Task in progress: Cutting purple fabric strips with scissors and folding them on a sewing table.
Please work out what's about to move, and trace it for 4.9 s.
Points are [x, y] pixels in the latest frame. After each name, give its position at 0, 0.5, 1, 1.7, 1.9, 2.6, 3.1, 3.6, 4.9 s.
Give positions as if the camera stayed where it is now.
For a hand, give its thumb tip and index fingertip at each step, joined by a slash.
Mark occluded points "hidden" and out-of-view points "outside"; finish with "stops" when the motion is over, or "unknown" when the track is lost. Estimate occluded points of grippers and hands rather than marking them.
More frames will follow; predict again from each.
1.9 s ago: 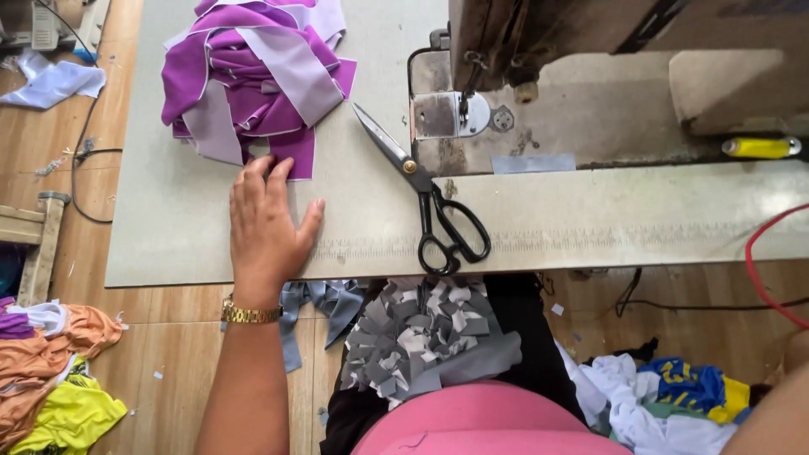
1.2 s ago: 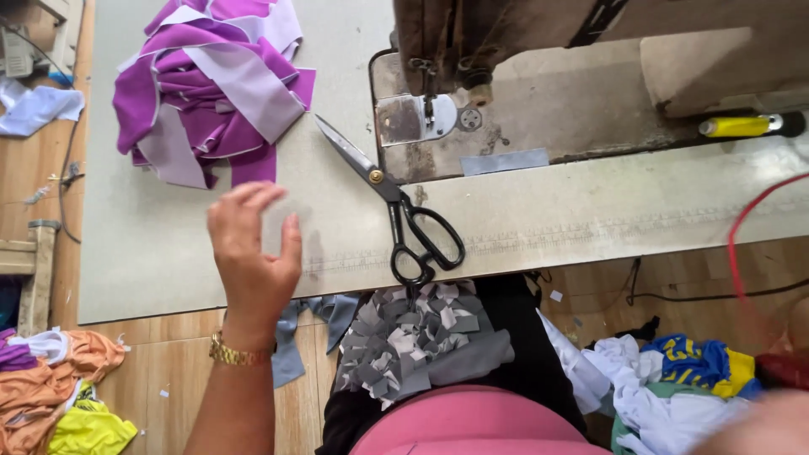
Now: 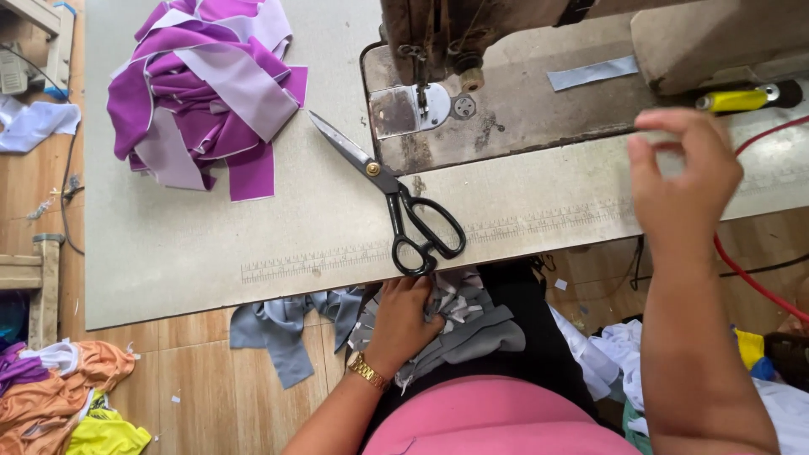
black-handled tailor's scissors: [391, 185] [391, 185] [391, 185] [396, 184] [395, 185] [446, 169] [578, 176] [606, 128] [588, 134]
long purple fabric strip: hidden hidden hidden hidden hidden [198, 90] [140, 53] [16, 79] [387, 333]
heap of gray and white fabric scraps: [442, 326] [409, 349] [399, 349] [387, 349] stops
left hand: [435, 316]/[428, 306] [406, 325]/[406, 305] [371, 349]/[383, 315] [386, 134]/[390, 101] [412, 127]/[407, 105] [251, 114]/[236, 89] [111, 12]/[88, 13] [203, 48]/[189, 74] [397, 358]/[365, 361]
right hand: [629, 143]/[633, 133] [427, 297]/[428, 268] [432, 315]/[427, 293] [425, 250]/[430, 233] [425, 247]/[429, 233] [503, 224]/[506, 212] [610, 245]/[614, 227] [579, 198]/[601, 177] [490, 340]/[496, 223]

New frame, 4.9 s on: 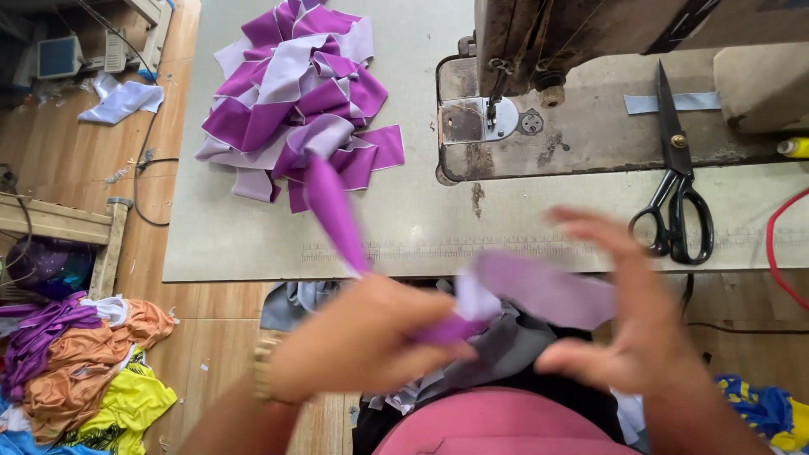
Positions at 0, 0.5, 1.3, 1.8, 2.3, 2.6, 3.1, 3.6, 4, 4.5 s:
long purple fabric strip: [449, 322] [554, 292] [484, 258] [473, 296] [475, 333] [472, 316] [480, 260] [461, 249] [490, 218] [492, 221]
left hand: [455, 347]/[425, 345] [381, 285]/[375, 285] [426, 243]/[425, 235] [437, 276]/[455, 270] [462, 350]/[447, 336] [466, 313]/[452, 297] [453, 239]/[441, 226] [447, 211]/[427, 187] [486, 154]/[480, 134] [489, 158]/[471, 155]
right hand: [546, 346]/[566, 236] [763, 338]/[738, 344] [532, 293]/[556, 297] [495, 318]/[520, 321] [490, 287]/[478, 239] [473, 363]/[480, 322] [499, 306]/[517, 307] [474, 294]/[490, 291] [488, 229]/[492, 220] [485, 228]/[490, 213]

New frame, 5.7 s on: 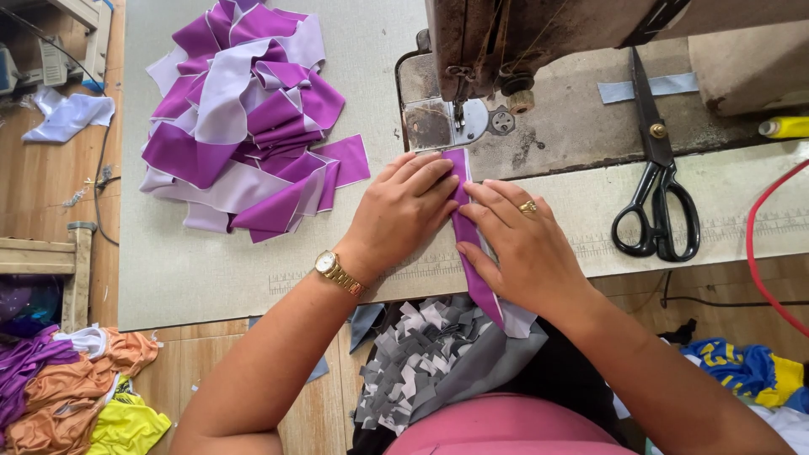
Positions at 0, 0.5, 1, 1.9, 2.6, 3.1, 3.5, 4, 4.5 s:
long purple fabric strip: [469, 240] [468, 232] [465, 222] [469, 213] [472, 233] [467, 231] [469, 224] [469, 215] [469, 208]
left hand: [460, 197]/[458, 179] [461, 187]/[465, 165] [455, 171]/[460, 149] [443, 158]/[447, 141] [460, 259]/[449, 237] [466, 268]/[445, 256] [476, 281]/[456, 261] [445, 208]/[459, 183] [445, 206]/[459, 184]
right hand: [462, 243]/[465, 211] [459, 230]/[465, 184] [453, 218]/[465, 170] [465, 263]/[494, 231] [471, 313]/[473, 315] [499, 315]/[504, 312] [480, 267]/[465, 266] [478, 265]/[466, 267] [481, 260]/[468, 264]

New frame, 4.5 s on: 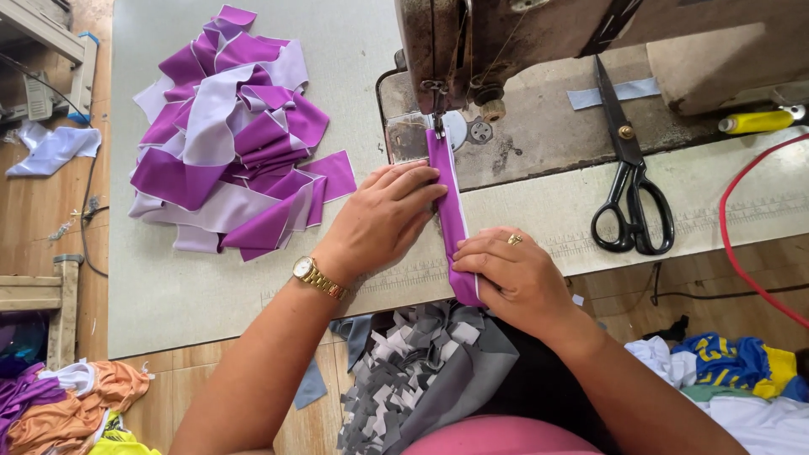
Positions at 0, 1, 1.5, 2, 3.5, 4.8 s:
long purple fabric strip: [451, 215] [455, 219] [455, 224] [457, 223] [457, 222] [451, 259]
left hand: [429, 215]/[441, 192] [427, 212]/[446, 190] [425, 211]/[451, 192] [426, 212]/[453, 192] [436, 223]/[449, 199] [456, 317]/[468, 326]
right hand: [466, 264]/[454, 269] [472, 256]/[457, 260] [593, 186]/[608, 146] [696, 134]/[780, 92] [561, 232]/[584, 212] [470, 308]/[456, 291]

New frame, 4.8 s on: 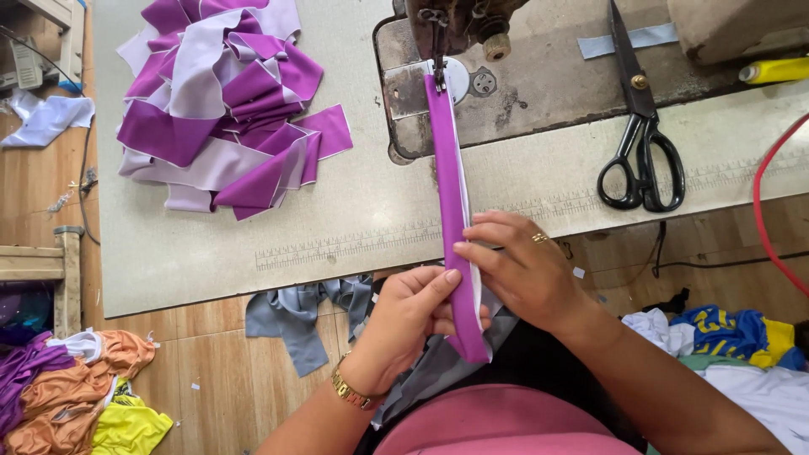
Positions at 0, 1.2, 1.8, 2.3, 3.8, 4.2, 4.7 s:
long purple fabric strip: [454, 215] [458, 205] [455, 197] [454, 187] [446, 177] [459, 188] [442, 221]
left hand: [457, 275]/[469, 285] [428, 174]/[443, 149] [426, 153]/[437, 129] [427, 167]/[441, 149] [411, 155]/[413, 146] [456, 213]/[438, 176] [445, 242]/[461, 247]
right hand: [472, 264]/[458, 247] [470, 255]/[461, 257] [468, 219]/[456, 223] [466, 195]/[452, 198] [463, 240]/[456, 223] [471, 264]/[492, 236] [465, 398]/[438, 395]

